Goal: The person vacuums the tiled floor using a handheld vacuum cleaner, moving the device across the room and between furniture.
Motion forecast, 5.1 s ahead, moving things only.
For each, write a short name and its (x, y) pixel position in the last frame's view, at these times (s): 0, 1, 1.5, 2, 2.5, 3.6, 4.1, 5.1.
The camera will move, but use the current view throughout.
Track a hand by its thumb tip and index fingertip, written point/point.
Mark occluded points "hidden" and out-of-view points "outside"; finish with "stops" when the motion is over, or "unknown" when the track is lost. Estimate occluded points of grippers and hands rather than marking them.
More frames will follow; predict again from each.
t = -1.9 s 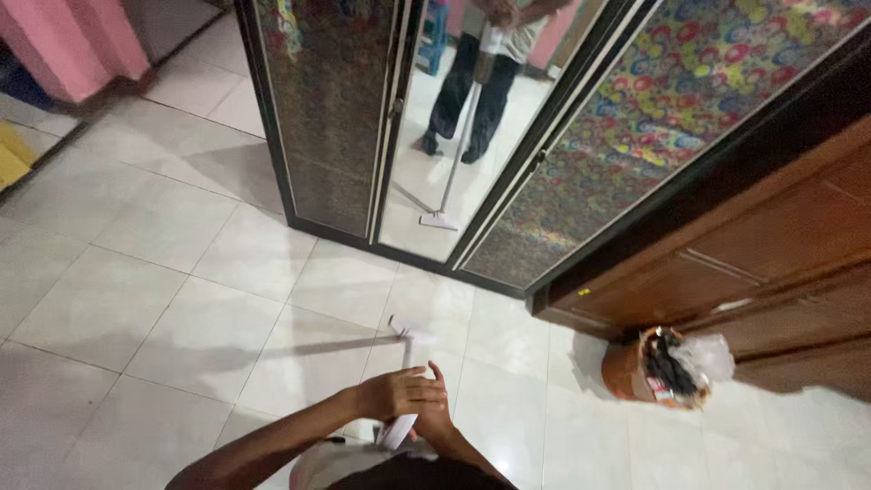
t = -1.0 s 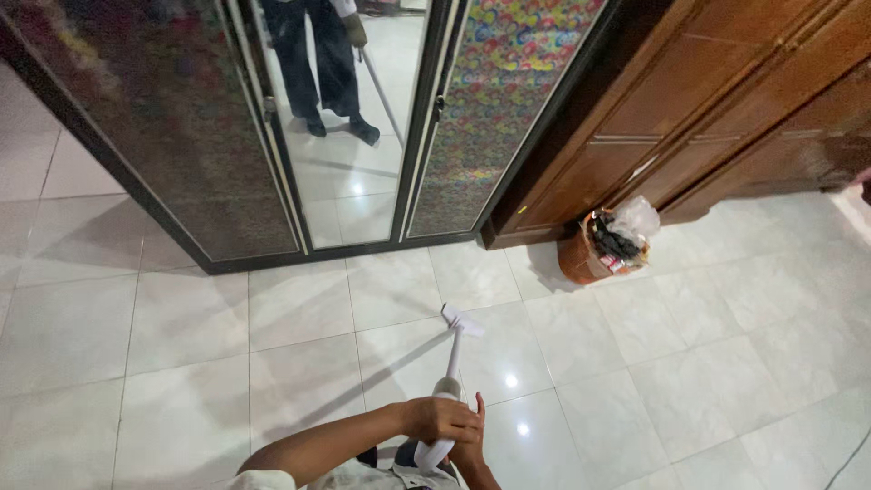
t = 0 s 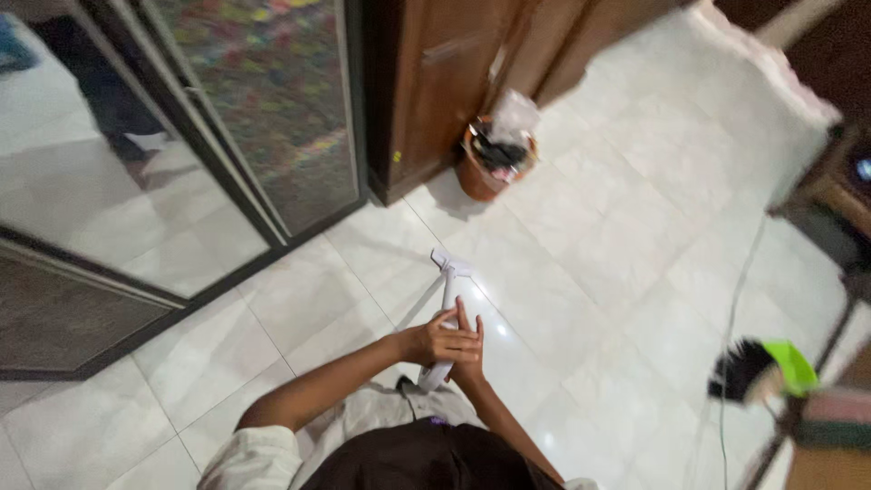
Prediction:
white stick vacuum cleaner: (446, 308) (548, 255) (573, 253) (617, 247) (666, 249) (722, 210) (730, 206) (821, 182)
left hand: (450, 371)/(470, 360) (539, 281)/(561, 276) (565, 282)/(579, 282) (603, 281)/(623, 272) (665, 287)/(690, 273) (717, 236)/(738, 231) (718, 226)/(735, 230) (815, 213)/(853, 198)
right hand: (431, 352)/(439, 321) (514, 278)/(521, 267) (536, 280)/(550, 270) (572, 271)/(587, 259) (631, 269)/(638, 262) (688, 245)/(698, 222) (702, 228)/(709, 215) (796, 205)/(801, 194)

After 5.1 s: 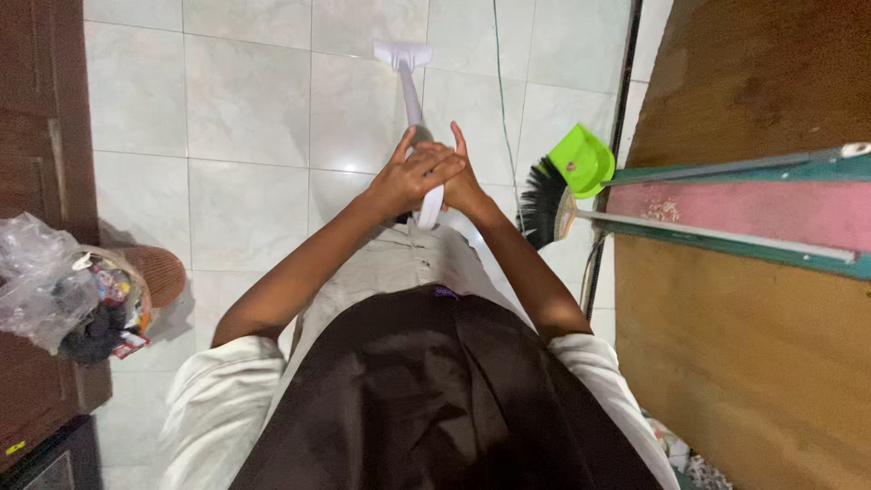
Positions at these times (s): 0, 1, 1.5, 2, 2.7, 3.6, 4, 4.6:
white stick vacuum cleaner: (419, 131) outside outside outside (466, 76) (434, 238) (386, 292) (405, 379)
left hand: (439, 197)/(460, 163) (427, 8)/outside (416, 8)/outside (436, 6)/outside (467, 143)/(498, 110) (442, 270)/(478, 262) (391, 343)/(420, 335) (392, 430)/(424, 433)
right hand: (413, 200)/(412, 167) outside outside outside (441, 134)/(449, 117) (423, 251)/(429, 244) (375, 313)/(389, 301) (384, 397)/(394, 391)

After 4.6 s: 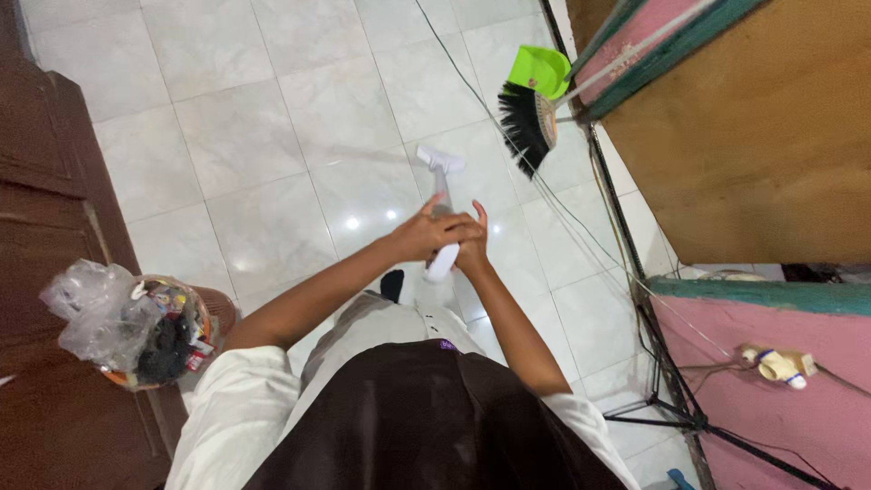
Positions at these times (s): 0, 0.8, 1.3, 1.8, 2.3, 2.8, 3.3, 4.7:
white stick vacuum cleaner: (442, 207) (490, 339) (460, 377) (375, 453) (352, 448) (318, 337) (287, 278) (159, 149)
left hand: (452, 266)/(479, 239) (489, 390)/(527, 380) (478, 415)/(498, 412) outside/(402, 479) outside/(396, 477) (376, 378)/(361, 350) (340, 315)/(325, 288) (229, 180)/(209, 136)
right hand: (433, 244)/(439, 228) (476, 379)/(483, 361) (457, 407)/(457, 392) (381, 486)/(376, 471) (376, 469)/(375, 457) (349, 357)/(336, 350) (326, 302)/(316, 295) (201, 181)/(197, 171)

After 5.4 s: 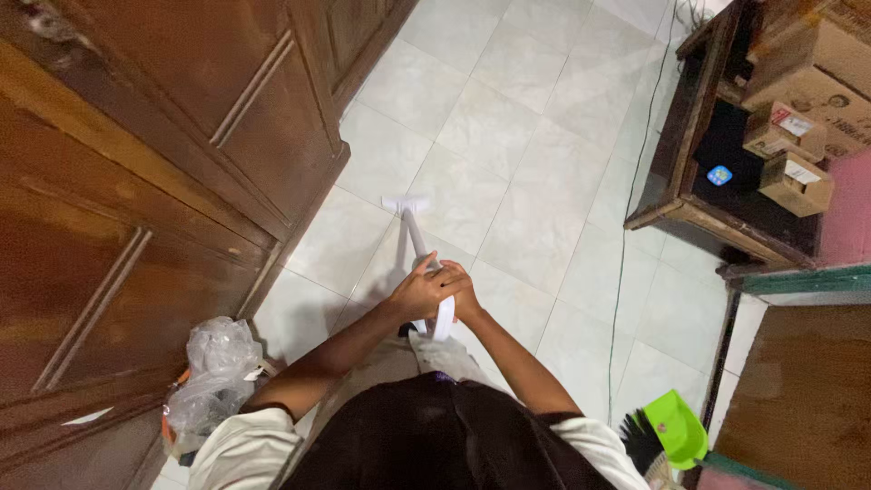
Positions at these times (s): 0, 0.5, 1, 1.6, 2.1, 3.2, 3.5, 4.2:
white stick vacuum cleaner: (423, 260) (424, 206) (429, 112) (444, 63) (487, 8) outside outside outside
left hand: (453, 321)/(466, 280) (450, 261)/(457, 220) (447, 148)/(461, 114) (456, 104)/(463, 71) (500, 35)/outside outside outside outside
right hand: (428, 292)/(430, 282) (424, 244)/(421, 232) (426, 151)/(424, 137) (435, 101)/(433, 92) (473, 44)/(472, 36) outside outside outside

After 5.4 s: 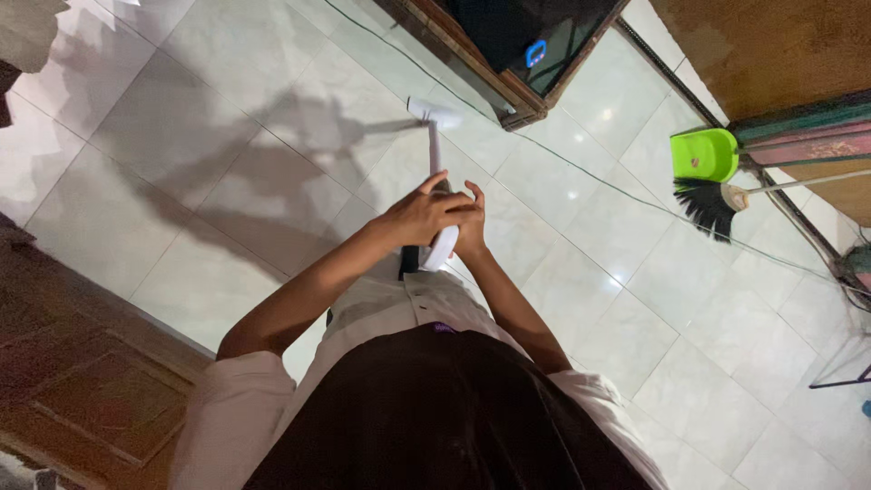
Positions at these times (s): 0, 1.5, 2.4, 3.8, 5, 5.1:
white stick vacuum cleaner: (438, 182) (334, 294) (285, 321) (508, 334) (646, 360) (656, 349)
left hand: (447, 230)/(479, 215) (376, 307)/(385, 299) (344, 328)/(319, 314) (549, 377)/(554, 354) (648, 399)/(682, 397) (654, 388)/(692, 386)
right hand: (429, 223)/(434, 207) (354, 314)/(353, 310) (319, 337)/(312, 337) (511, 352)/(509, 342) (635, 392)/(636, 384) (642, 383)/(644, 372)

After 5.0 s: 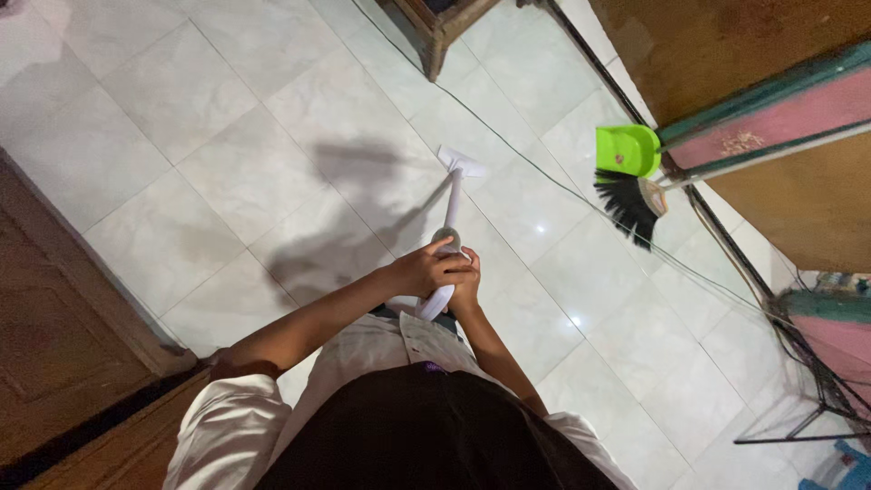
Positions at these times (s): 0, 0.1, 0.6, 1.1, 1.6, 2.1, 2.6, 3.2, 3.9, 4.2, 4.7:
white stick vacuum cleaner: (446, 235) (462, 229) (508, 242) (542, 231) (531, 262) (512, 312) (521, 346) (588, 393) (672, 448) (690, 469) outside
left hand: (445, 285)/(472, 276) (457, 278)/(488, 270) (508, 291)/(540, 286) (533, 285)/(559, 277) (532, 314)/(556, 302) (508, 352)/(540, 356) (501, 391)/(522, 402) (552, 451)/(588, 445) (631, 477)/outside outside outside
right hand: (433, 275)/(436, 266) (445, 270)/(450, 259) (494, 290)/(500, 277) (522, 275)/(528, 265) (507, 290)/(512, 284) (503, 334)/(508, 323) (492, 366)/(503, 357) (543, 402)/(559, 396) (631, 447)/(638, 444) (654, 458)/(660, 458) outside

